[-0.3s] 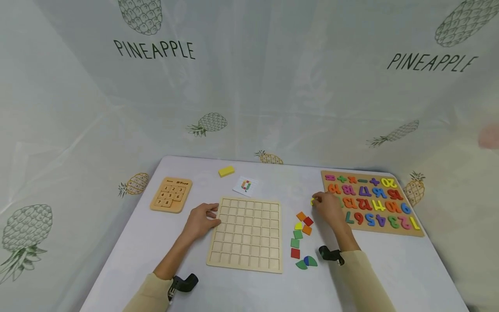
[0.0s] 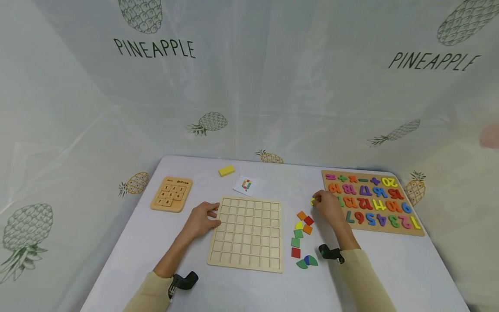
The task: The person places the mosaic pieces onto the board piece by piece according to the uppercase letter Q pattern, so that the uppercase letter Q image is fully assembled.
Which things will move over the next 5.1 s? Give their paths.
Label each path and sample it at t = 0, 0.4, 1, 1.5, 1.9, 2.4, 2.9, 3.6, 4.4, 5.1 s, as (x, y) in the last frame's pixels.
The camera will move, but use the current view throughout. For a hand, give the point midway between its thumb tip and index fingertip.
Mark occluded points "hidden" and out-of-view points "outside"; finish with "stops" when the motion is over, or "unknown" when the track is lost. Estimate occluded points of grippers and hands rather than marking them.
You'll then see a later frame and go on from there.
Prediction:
yellow quarter-circle tile: (313, 201) (310, 205) (310, 206) (309, 204) (284, 203) (246, 210) (241, 212) stops
right hand: (318, 202) (314, 203) (313, 207) (312, 206) (288, 204) (248, 210) (241, 213) (243, 212) (301, 210) (312, 223)

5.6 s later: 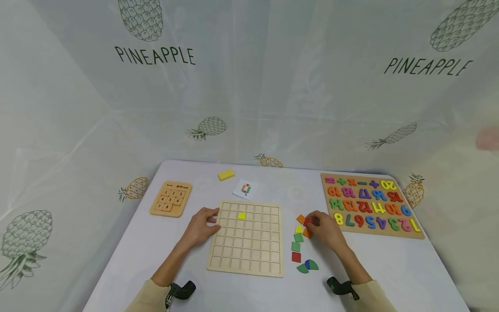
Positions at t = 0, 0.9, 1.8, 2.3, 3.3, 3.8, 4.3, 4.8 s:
red square tile: (307, 222) (260, 220) (249, 216) stops
right hand: (311, 226) (262, 221) (251, 216) (251, 217) (267, 217) (298, 225) (300, 233) (299, 234)

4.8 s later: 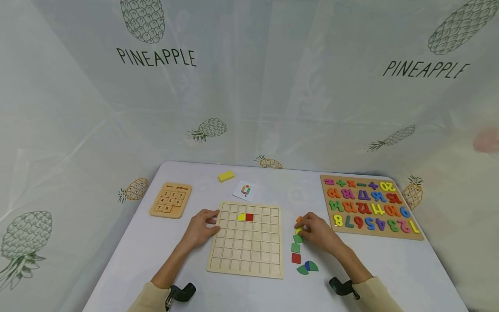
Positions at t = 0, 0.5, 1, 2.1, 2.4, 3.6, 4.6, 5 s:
yellow quarter-circle tile: (299, 231) (300, 231) (299, 228) (274, 225) (267, 222) (257, 218) stops
right hand: (299, 235) (300, 235) (297, 234) (274, 227) (267, 224) (257, 219) stops

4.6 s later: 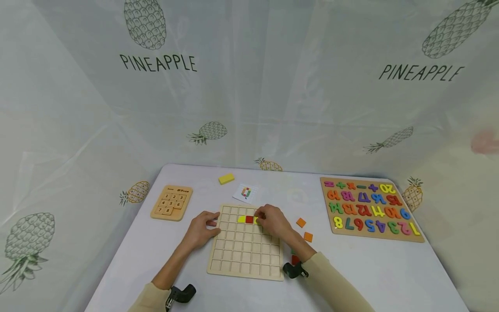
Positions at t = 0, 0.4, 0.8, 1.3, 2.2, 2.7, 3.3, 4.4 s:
green square tile: (297, 240) (297, 240) (297, 240) (297, 240) (297, 240) (297, 239) (291, 237) (259, 230)
right hand: (256, 221) (256, 222) (256, 222) (266, 224) (298, 242) (299, 242) (294, 240) (261, 231)

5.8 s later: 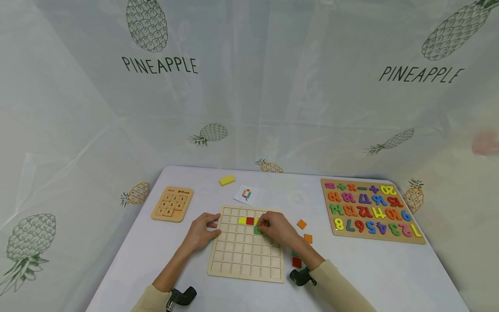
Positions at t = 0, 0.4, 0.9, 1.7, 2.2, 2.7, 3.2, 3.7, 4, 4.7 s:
green square tile: (296, 252) (296, 252) (296, 252) (296, 252) (297, 251) (296, 251) (296, 246) (276, 241) (264, 239) (257, 240)
right hand: (258, 231) (258, 231) (257, 231) (284, 235) (297, 255) (297, 256) (296, 250) (278, 244) (266, 242) (257, 242)

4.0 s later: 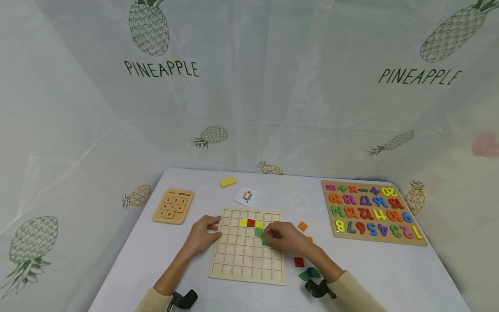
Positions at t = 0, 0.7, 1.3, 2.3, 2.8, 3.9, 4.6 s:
orange square tile: (302, 226) (302, 226) (302, 226) (302, 226) hidden (300, 227) (288, 223)
right hand: (267, 244) (258, 244) (258, 244) (263, 245) (294, 226) (301, 232) (289, 225)

